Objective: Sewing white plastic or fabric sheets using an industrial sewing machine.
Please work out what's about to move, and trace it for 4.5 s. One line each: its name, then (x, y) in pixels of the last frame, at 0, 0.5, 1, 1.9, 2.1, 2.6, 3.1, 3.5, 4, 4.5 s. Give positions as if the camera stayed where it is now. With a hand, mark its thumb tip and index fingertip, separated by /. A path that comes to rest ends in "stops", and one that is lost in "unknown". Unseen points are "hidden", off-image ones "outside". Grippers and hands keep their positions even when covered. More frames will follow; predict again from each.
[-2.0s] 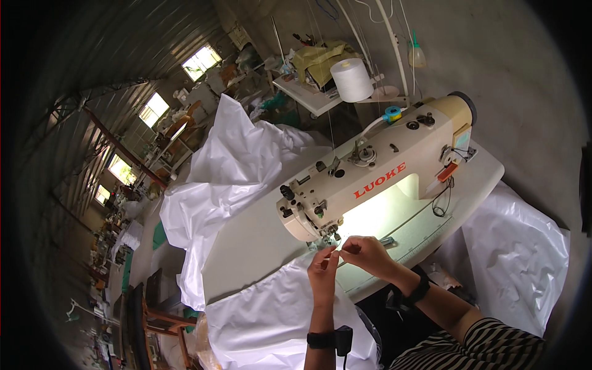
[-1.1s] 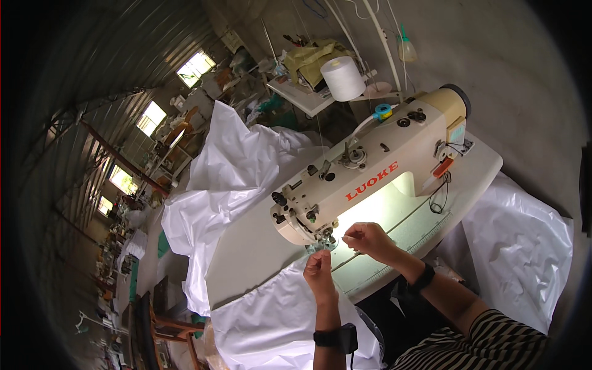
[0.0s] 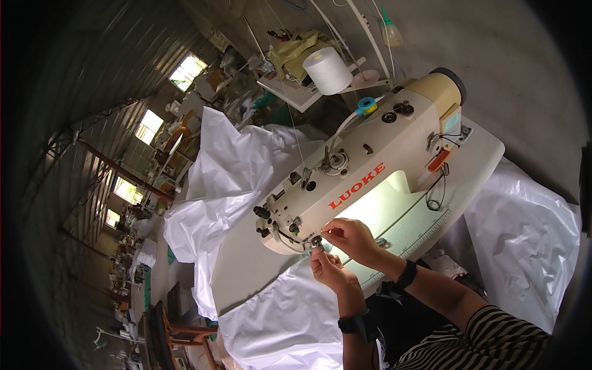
large white plastic sheet: (285, 326) (285, 326) (285, 326) (285, 326) (285, 326) (291, 338) (294, 354) (233, 351) outside outside
smaller white plastic panel: (523, 240) (523, 240) (523, 240) (523, 240) (523, 240) (525, 242) (537, 234) (565, 134) (178, 319) (277, 336)
left hand: (317, 249)/(320, 254) (300, 253)/(306, 259) (312, 248)/(314, 245) (305, 307)/(307, 305) (306, 305)/(306, 302) (313, 313)/(301, 309) (260, 341)/(261, 331) (215, 337)/(212, 327) outside (239, 325)/(236, 322)
right hand: (324, 236)/(326, 233) (323, 239)/(325, 236) (324, 237)/(325, 234) (316, 248)/(320, 262) (311, 246)/(311, 263) (511, 244)/(523, 213) (563, 209)/(553, 202) unknown

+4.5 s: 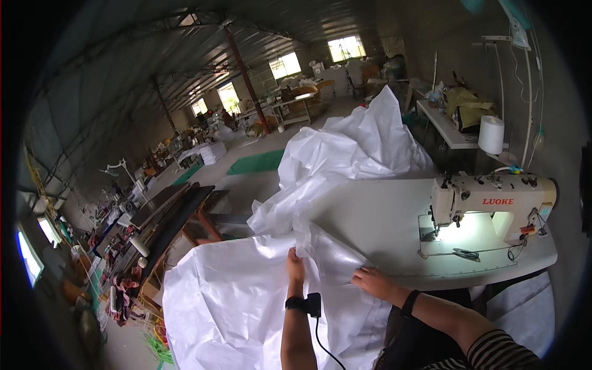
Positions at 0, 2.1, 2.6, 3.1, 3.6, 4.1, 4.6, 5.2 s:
large white plastic sheet: (240, 305) (327, 292) (350, 286) (374, 284) (360, 283) (370, 281) (384, 287) (382, 286)
smaller white plastic panel: (338, 282) (407, 278) (416, 277) (433, 279) (425, 281) (435, 278) (445, 286) (443, 290)
left hand: (300, 253)/(300, 248) (379, 243)/(377, 238) (383, 247)/(386, 243) (391, 250)/(391, 243) (411, 242)/(413, 239) (423, 249)/(421, 246) (434, 252)/(435, 248) (432, 256)/(435, 253)
right hand: (358, 288)/(356, 281) (395, 330)/(402, 330) (394, 314)/(392, 308) (406, 324)/(411, 304) (411, 314)/(409, 321) (424, 310)/(418, 316) (437, 299)/(443, 283) (438, 293)/(439, 280)

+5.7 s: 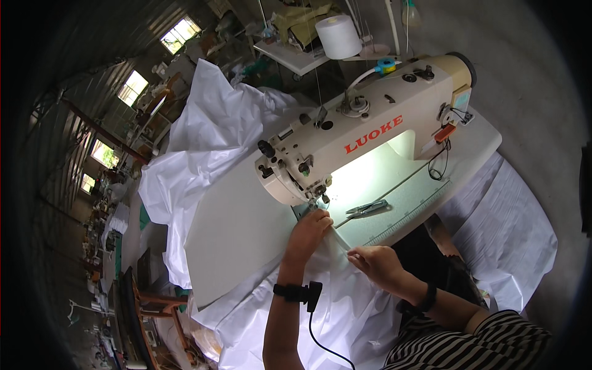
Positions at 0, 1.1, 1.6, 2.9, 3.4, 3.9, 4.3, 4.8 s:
large white plastic sheet: (273, 324) (275, 316) (280, 309) (282, 305) (278, 302) (292, 312) (284, 320) (282, 329)
smaller white plastic panel: (350, 296) (353, 298) (358, 294) (361, 286) (355, 287) (372, 293) (365, 294) (366, 298)
left hand: (330, 227)/(330, 222) (329, 226)/(320, 211) (331, 232)/(326, 216) (328, 234)/(327, 218) (292, 248)/(282, 232) (358, 321)/(347, 313) (340, 355)/(339, 353) (338, 366)/(341, 363)
right hand: (351, 260)/(351, 252) (340, 240)/(335, 229) (340, 241)/(335, 229) (331, 211)/(337, 207) (340, 244)/(329, 227) (383, 286)/(377, 276) (363, 326)/(357, 314) (360, 346)/(363, 343)

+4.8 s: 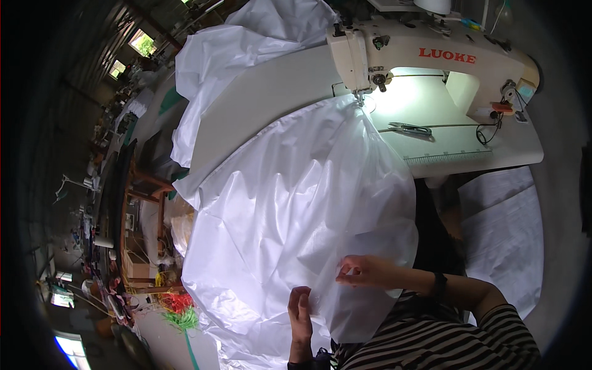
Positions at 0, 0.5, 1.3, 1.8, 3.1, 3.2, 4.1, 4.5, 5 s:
large white plastic sheet: (268, 227) (268, 222) (268, 225) (269, 225) (271, 218) (272, 216) (270, 218) (273, 199) (272, 180)
smaller white plastic panel: (370, 227) (373, 225) (375, 230) (372, 234) (375, 226) (376, 226) (354, 215) (351, 204) (338, 175)
left hand: (308, 294)/(312, 292) (322, 296)/(322, 290) (312, 294)/(314, 294) (301, 296)/(302, 291) (327, 299)/(328, 295) (330, 299)/(331, 295) (345, 299)/(347, 298) (373, 305)/(371, 305) (364, 237)/(363, 236)
right hand: (343, 278)/(346, 277) (355, 306)/(355, 302) (414, 251)/(428, 254) (347, 299)/(350, 294) (406, 249)/(415, 256) (409, 246)/(417, 256) (390, 235)/(379, 226) (376, 186)/(383, 162) (374, 189)/(373, 168)

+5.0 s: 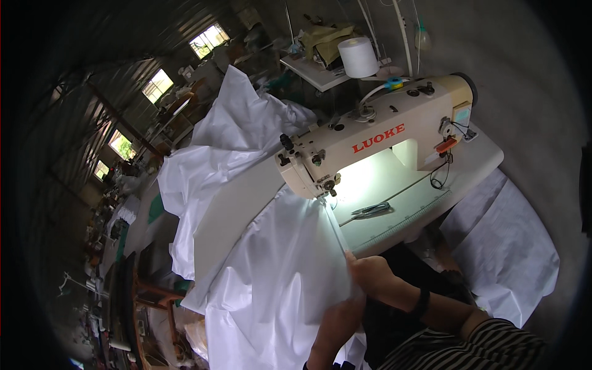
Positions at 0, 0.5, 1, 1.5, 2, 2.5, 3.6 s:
large white plastic sheet: (268, 287) (266, 277) (272, 295) (266, 300) (270, 305) (279, 309) (279, 319)
smaller white plastic panel: (322, 268) (321, 253) (352, 278) (358, 279) (367, 282) (370, 286) (342, 298)
left hand: (358, 310)/(357, 310) (344, 253)/(343, 247) (344, 332)/(336, 326) (302, 357)/(300, 350) (339, 369)/(342, 367) (372, 369)/(372, 363) outside
right hand: (356, 268)/(350, 251) (337, 228)/(336, 220) (400, 328)/(400, 326) (359, 332)/(350, 328) (386, 358)/(389, 346) outside outside

